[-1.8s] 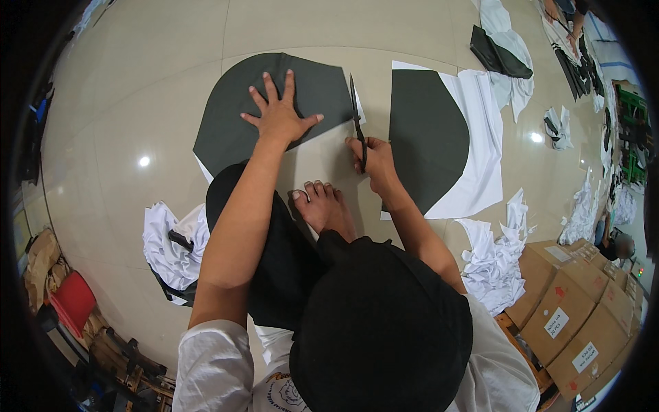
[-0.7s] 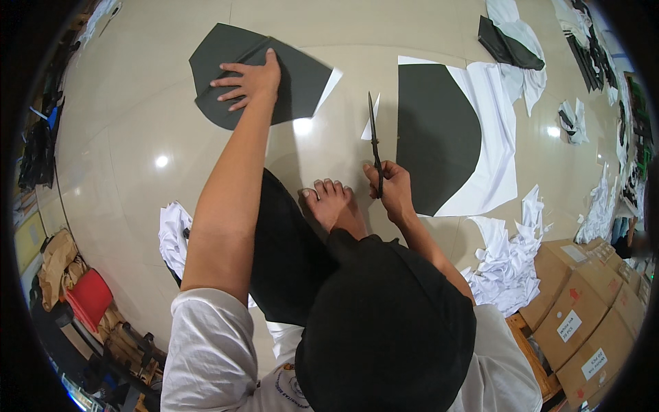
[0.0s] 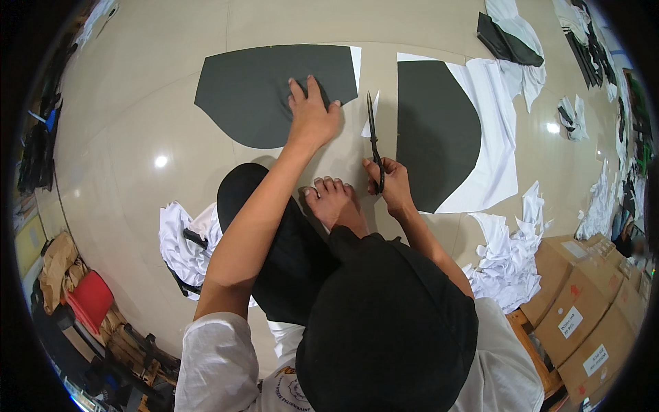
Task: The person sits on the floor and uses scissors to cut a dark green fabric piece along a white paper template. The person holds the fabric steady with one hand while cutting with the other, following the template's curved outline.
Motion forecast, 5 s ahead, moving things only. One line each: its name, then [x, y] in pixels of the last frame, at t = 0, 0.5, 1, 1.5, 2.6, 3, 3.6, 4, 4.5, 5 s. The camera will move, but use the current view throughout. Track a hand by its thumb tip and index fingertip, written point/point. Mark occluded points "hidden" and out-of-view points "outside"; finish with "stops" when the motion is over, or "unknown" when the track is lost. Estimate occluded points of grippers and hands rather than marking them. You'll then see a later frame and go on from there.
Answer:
black scissors: [374, 140] [373, 144] [369, 136] [367, 130] [367, 131] [367, 130] [366, 132] [367, 133] [366, 123] [366, 124]
left hand: [336, 105]/[313, 80] [343, 104]/[342, 98] stops
right hand: [365, 161]/[370, 171] [366, 165]/[371, 175] [361, 156]/[367, 167] [358, 148]/[365, 160] [360, 152]/[365, 162] [360, 152]/[365, 161] [359, 156]/[364, 164] [359, 155]/[364, 164] [358, 144]/[363, 153] [358, 146]/[364, 154]

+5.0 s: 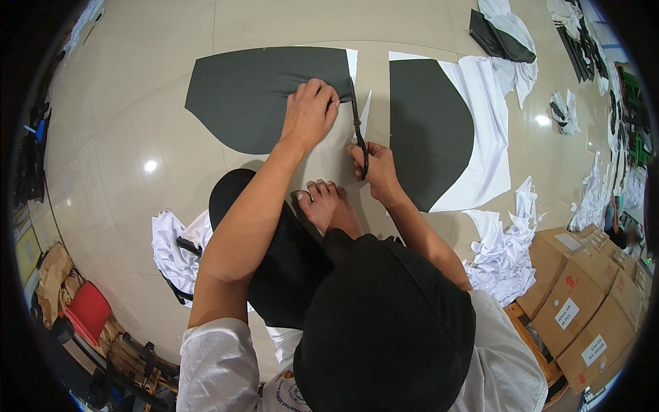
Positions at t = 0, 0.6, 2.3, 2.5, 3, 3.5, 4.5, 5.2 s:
black scissors: [357, 125] [357, 118] [356, 107] [356, 103] [356, 103] [356, 100] [370, 79] [326, 130]
dark green fabric piece with white backing: [266, 97] [266, 97] [266, 97] [266, 96] [267, 96] [264, 96] [258, 95] [260, 76]
right hand: [349, 147]/[356, 155] [349, 139]/[356, 149] [348, 127]/[355, 137] [347, 122]/[355, 133] [347, 123]/[355, 133] [346, 117]/[354, 125] [359, 108]/[368, 112] [355, 144]/[360, 135]

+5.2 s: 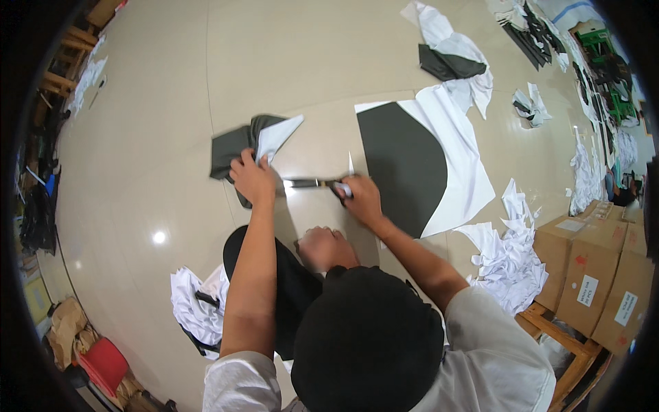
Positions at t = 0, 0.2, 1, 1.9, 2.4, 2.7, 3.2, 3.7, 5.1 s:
black scissors: [314, 183] [332, 225] [442, 261] [432, 212] [360, 152] [366, 129] [377, 88] [379, 204] [372, 208]
dark green fabric piece with white backing: [252, 144] [247, 142] [442, 44] stops
dark green fabric piece on white sheet: [410, 163] [410, 163] [411, 173] [319, 137] [278, 170] [282, 170] [290, 146] [291, 144] hidden
left hand: [267, 160]/[248, 152] [264, 157]/[256, 153] [407, 138]/[402, 120] [289, 180]/[276, 140] [263, 176]/[252, 160] [284, 155]/[269, 124] [284, 109]/[263, 88] [324, 151]/[291, 125] unknown
right hand: [341, 191]/[343, 183] [359, 229]/[360, 226] [430, 279]/[434, 275] [423, 231]/[433, 228] [362, 175]/[379, 164] [372, 147]/[384, 131] [374, 113]/[393, 107] [375, 226]/[384, 230] [373, 227]/[385, 235]

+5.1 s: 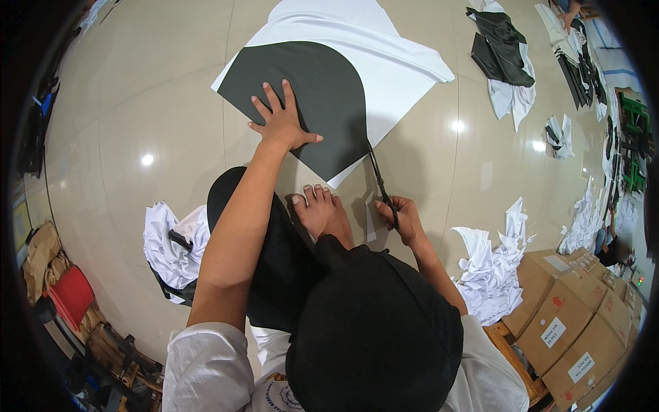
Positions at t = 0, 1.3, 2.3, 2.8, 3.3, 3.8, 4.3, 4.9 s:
black scissors: [380, 182] [376, 184] [375, 187] [373, 174] [373, 173] [373, 175] [373, 176] [371, 167]
right hand: [376, 203]/[385, 214] [372, 206]/[379, 217] [370, 207]/[374, 218] [369, 196]/[372, 205] [367, 193]/[370, 203] [366, 197]/[370, 206] [366, 199]/[371, 208] [365, 187]/[368, 197]

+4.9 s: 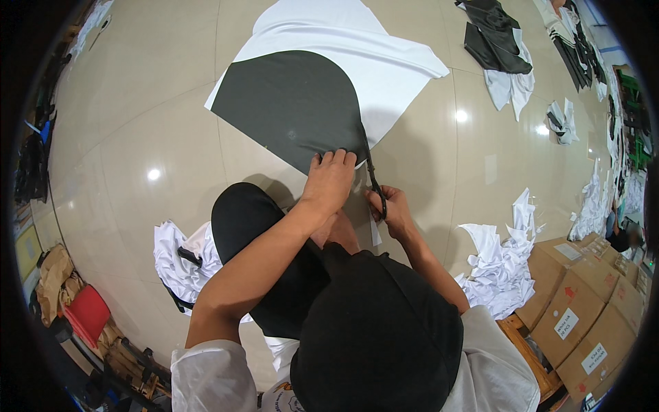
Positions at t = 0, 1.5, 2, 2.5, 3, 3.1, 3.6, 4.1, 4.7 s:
black scissors: [372, 171] [368, 164] [369, 164] [367, 153] [370, 155] [377, 168] [418, 164] [374, 186] [360, 198]
dark green fabric piece on white sheet: [299, 101] [298, 101] [298, 102] [298, 101] [300, 96] [303, 98] [294, 113] [295, 119] [294, 119]
left hand: [343, 175]/[348, 162] [342, 176]/[346, 163] [342, 176]/[345, 164] [342, 175]/[345, 163] [344, 172]/[346, 161] [347, 170]/[348, 161] [334, 197]/[330, 183] [340, 188]/[334, 173] [334, 189]/[331, 180]
right hand: [366, 192]/[371, 201] [361, 183]/[366, 192] [361, 185]/[365, 194] [361, 174]/[362, 182] [367, 176]/[370, 189] [375, 189]/[379, 201] [405, 182]/[410, 195] [369, 202]/[372, 215] [359, 217]/[361, 231]

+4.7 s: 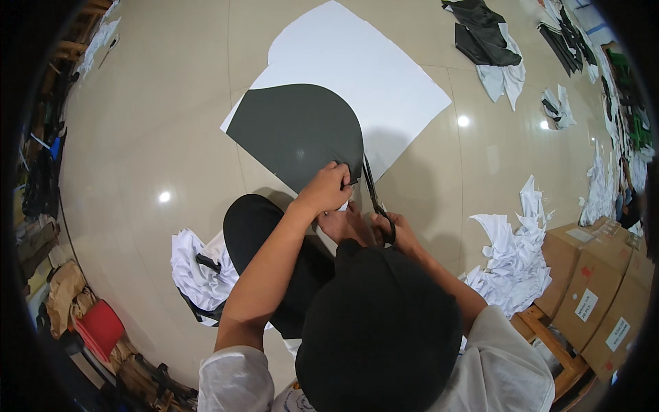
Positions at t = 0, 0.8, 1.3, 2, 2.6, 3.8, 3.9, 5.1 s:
black scissors: [373, 196] [369, 175] [369, 175] [370, 178] [371, 179] [372, 165] [372, 165] [373, 153]
right hand: [374, 214]/[377, 228] [362, 191]/[365, 205] [361, 191]/[365, 205] [364, 197]/[367, 207] [365, 200]/[370, 208] [367, 187]/[371, 196] [367, 188]/[372, 196] [370, 174]/[376, 182]

